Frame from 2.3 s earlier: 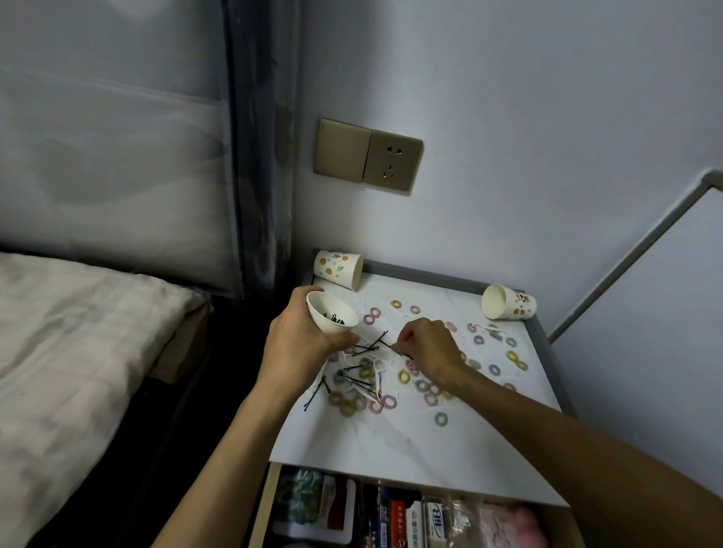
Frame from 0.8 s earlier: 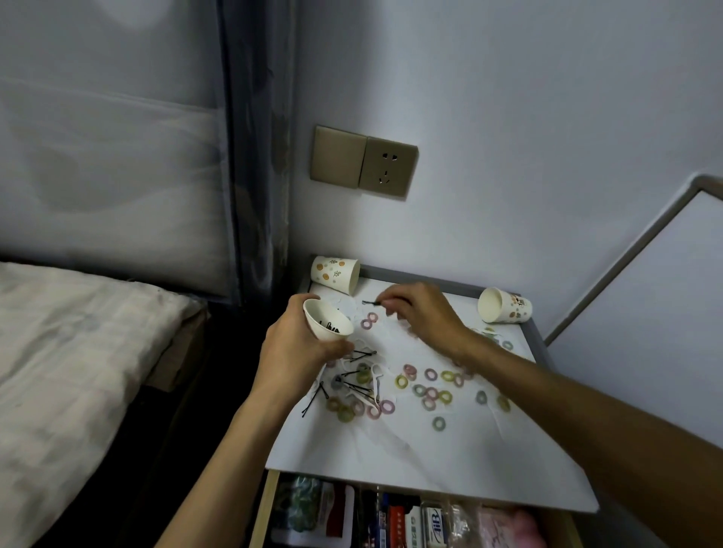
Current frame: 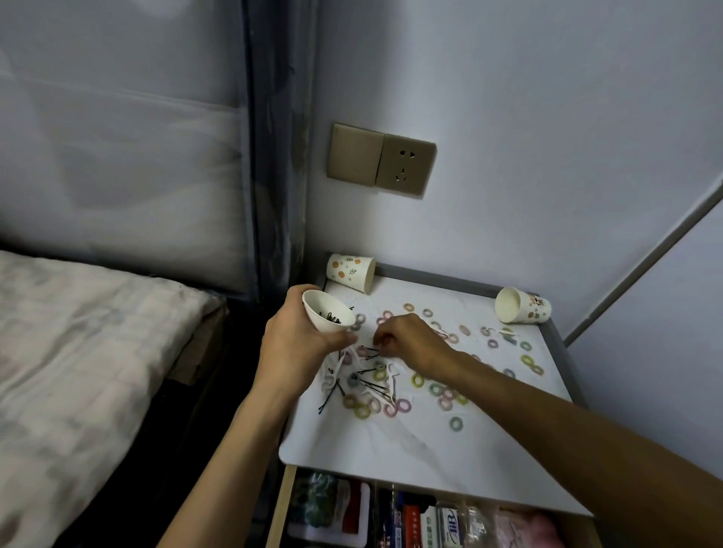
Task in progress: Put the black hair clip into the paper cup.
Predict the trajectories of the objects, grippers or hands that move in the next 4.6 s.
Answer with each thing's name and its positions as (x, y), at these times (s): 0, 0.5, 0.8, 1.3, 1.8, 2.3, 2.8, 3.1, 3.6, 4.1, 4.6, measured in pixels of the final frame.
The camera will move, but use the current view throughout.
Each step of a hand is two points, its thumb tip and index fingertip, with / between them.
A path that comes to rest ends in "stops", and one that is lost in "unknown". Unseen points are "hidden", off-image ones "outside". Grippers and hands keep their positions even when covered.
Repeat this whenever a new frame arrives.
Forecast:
paper cup with black hair clips: (328, 313) (330, 312) (330, 312) (329, 310) (333, 311) (330, 311) (344, 324) (337, 319) (340, 318) (337, 316) (329, 313)
bunch of black hair clips: (373, 348) (375, 348) (366, 356) (366, 345) (363, 368) (391, 310) (348, 324) hidden hidden hidden hidden
bunch of black hair clips: (372, 385) (372, 385) (372, 385) (372, 385) (372, 385) (372, 385) (372, 385) (372, 385) (372, 385) (366, 383) (374, 362)
left hand: (355, 337)/(325, 295) (357, 337)/(326, 295) (357, 335)/(326, 294) (359, 331)/(325, 291) (358, 332)/(327, 291) (360, 333)/(327, 293) (370, 349)/(348, 302) (362, 345)/(335, 299) (366, 343)/(336, 298) (361, 341)/(333, 296) (356, 339)/(325, 295)
right hand: (382, 351)/(375, 346) (385, 346)/(384, 346) (375, 354)/(367, 353) (377, 347)/(364, 345) (370, 366)/(366, 363) (393, 316)/(389, 318) (350, 319)/(336, 313) (379, 354)/(371, 339) (401, 379)/(400, 374) (379, 380)/(378, 379) (405, 368)/(390, 357)

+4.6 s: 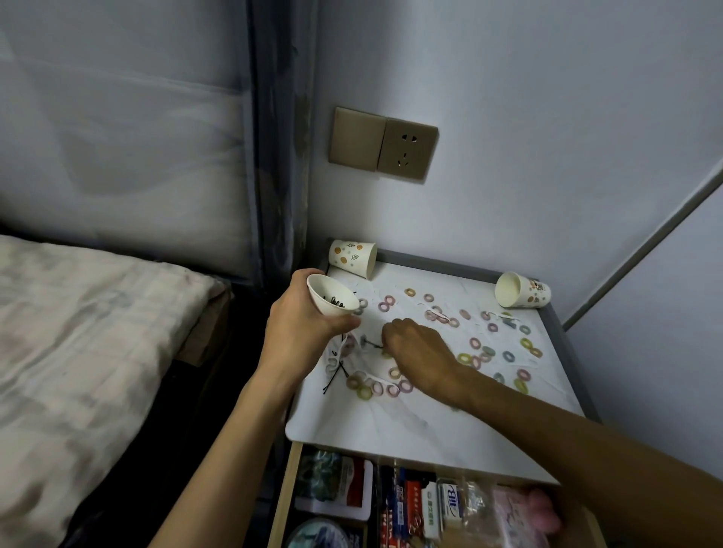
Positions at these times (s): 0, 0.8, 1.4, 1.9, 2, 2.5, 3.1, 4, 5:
paper cup with black hair clips: (332, 296) (321, 293) (291, 286) (291, 288) (288, 288) (297, 291) (327, 307) (270, 285) (292, 289)
bunch of black hair clips: (376, 345) (396, 341) (341, 297) (329, 304) (327, 303) (359, 283) (329, 301) hidden hidden
bunch of black hair clips: hidden hidden hidden hidden hidden hidden hidden (334, 300) (341, 359)
left hand: (359, 321)/(328, 278) (350, 315)/(317, 274) (326, 301)/(286, 267) (323, 302)/(284, 267) (321, 302)/(281, 267) (328, 309)/(292, 274) (353, 333)/(332, 287) (300, 305)/(263, 268) (323, 306)/(285, 270)
right hand: (406, 351)/(391, 340) (422, 334)/(408, 338) (348, 329)/(351, 318) (343, 314)/(338, 310) (344, 317)/(337, 311) (366, 276)/(364, 282) (334, 301)/(344, 308) (347, 296)/(342, 296) (341, 367)/(351, 364)

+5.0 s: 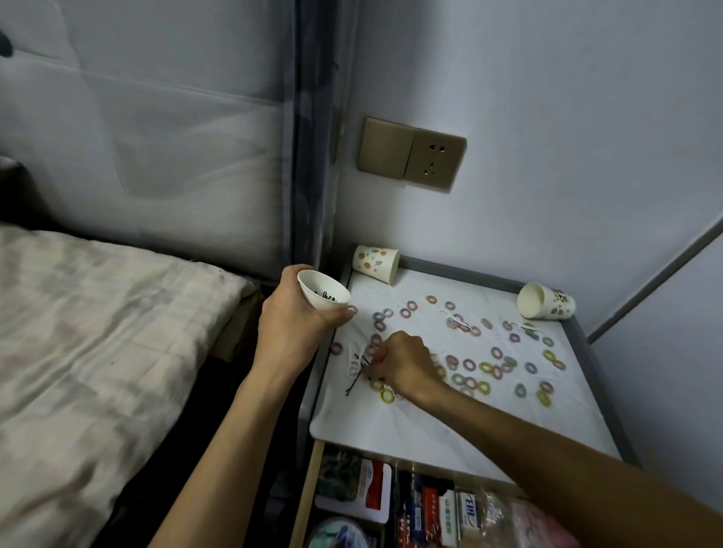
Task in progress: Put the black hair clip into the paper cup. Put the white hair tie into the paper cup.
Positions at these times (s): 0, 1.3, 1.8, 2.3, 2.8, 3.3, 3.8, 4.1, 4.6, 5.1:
paper cup with black hair clips: (323, 292) (328, 294) (345, 303) (378, 320) (465, 385) outside outside outside stops
bunch of black hair clips: (365, 362) (375, 359) (407, 326) (386, 311) hidden hidden hidden hidden hidden hidden
left hand: (353, 309)/(317, 273) (357, 315)/(325, 277) (369, 327)/(340, 285) (403, 352)/(380, 301) (486, 427)/(463, 354) (570, 531)/(540, 508) outside outside outside (519, 437)/(519, 423)
right hand: (364, 370)/(374, 368) (396, 368)/(388, 352) (408, 321)/(398, 318) (396, 313)/(386, 308) (477, 376)/(470, 380) (586, 523)/(562, 507) outside outside outside (569, 401)/(549, 375)

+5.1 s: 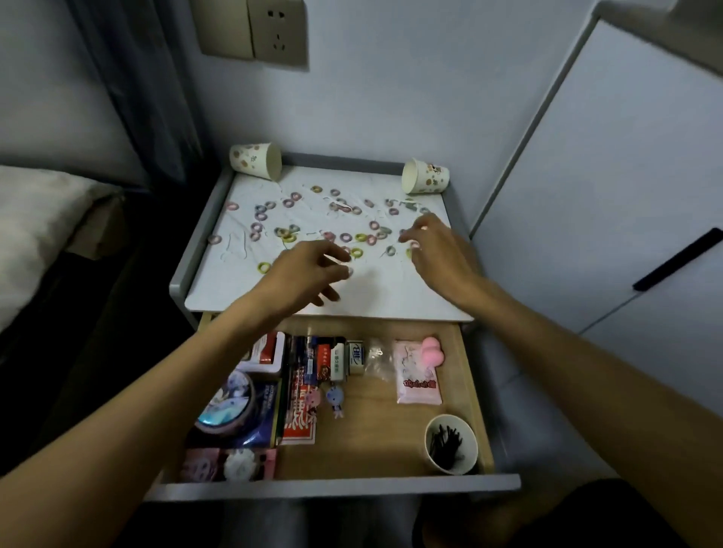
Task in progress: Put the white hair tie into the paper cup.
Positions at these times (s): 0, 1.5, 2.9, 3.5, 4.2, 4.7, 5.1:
white patterned paper cup: (425, 177) (353, 251) (353, 250) (354, 251) (350, 254) (342, 242) (340, 244)
bunch of white floss picks: hidden (444, 236) (419, 243) (430, 242) (335, 208) hidden hidden
left hand: (346, 266)/(351, 258) (341, 254)/(317, 193) (342, 242)/(317, 190) (341, 245)/(320, 193) (339, 249)/(320, 191) (328, 234)/(302, 175) (328, 235)/(304, 180)
right hand: (416, 245)/(403, 228) (445, 245)/(445, 237) (417, 244)/(424, 239) (428, 242)/(436, 244) (329, 217)/(314, 213) (407, 212)/(430, 198) (404, 220)/(410, 217)

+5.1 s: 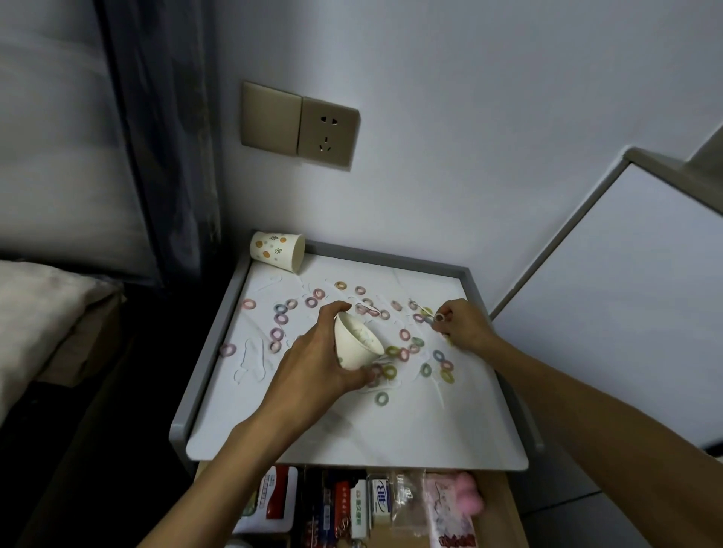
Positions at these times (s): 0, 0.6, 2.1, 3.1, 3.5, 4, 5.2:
white patterned paper cup: (356, 341) (357, 341) (341, 325) (328, 319) (327, 321) (337, 328) (350, 335)
bunch of white floss picks: (435, 316) (447, 312) (421, 307) (377, 302) (379, 305) (364, 290) hidden
left hand: (379, 375)/(353, 306) (378, 376)/(353, 306) (362, 357)/(336, 292) (351, 350)/(318, 286) (349, 350)/(318, 285) (360, 357)/(330, 292) (371, 369)/(345, 298)
right hand: (432, 326)/(438, 323) (443, 313)/(454, 313) (428, 309)/(429, 306) (375, 307)/(391, 303) (383, 307)/(392, 309) (372, 292)/(359, 285) (428, 350)/(423, 346)

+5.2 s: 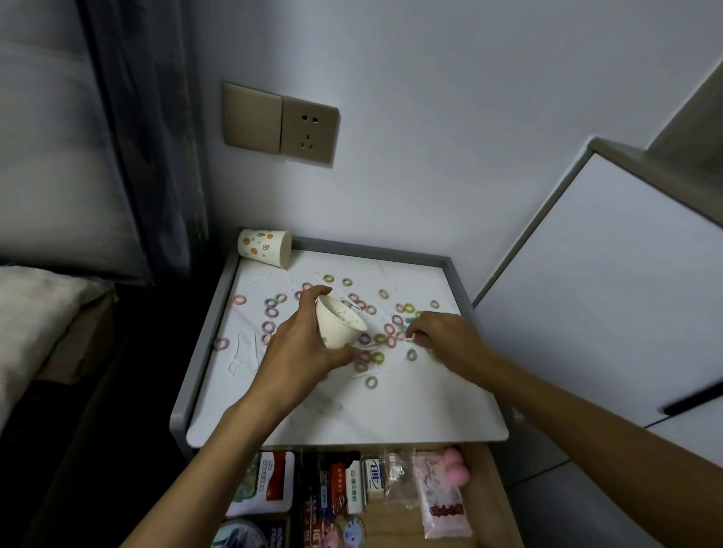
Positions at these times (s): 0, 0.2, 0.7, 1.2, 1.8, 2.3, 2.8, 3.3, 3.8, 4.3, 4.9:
white patterned paper cup: (339, 322) (338, 320) (337, 317) (328, 311) (329, 312) (335, 318) (330, 316) (320, 313) (319, 311) (312, 308) (310, 306)
bunch of white floss picks: (404, 337) (400, 348) (407, 355) (403, 318) (413, 307) (358, 302) (342, 314) hidden hidden hidden hidden
left hand: (360, 352)/(333, 288) (359, 351)/(333, 286) (358, 346)/(330, 283) (351, 340)/(321, 280) (352, 339)/(322, 281) (357, 348)/(328, 284) (360, 347)/(324, 283) (348, 340)/(311, 282) (349, 336)/(310, 278) (342, 334)/(303, 277) (341, 331)/(300, 276)
right hand: (414, 335)/(409, 331) (405, 346)/(398, 345) (411, 353)/(412, 351) (403, 324)/(410, 321) (417, 309)/(417, 307) (364, 306)/(355, 298) (347, 310)/(339, 305) (380, 343)/(377, 335) (396, 330)/(393, 318) (361, 354)/(365, 343) (380, 330)/(380, 330)

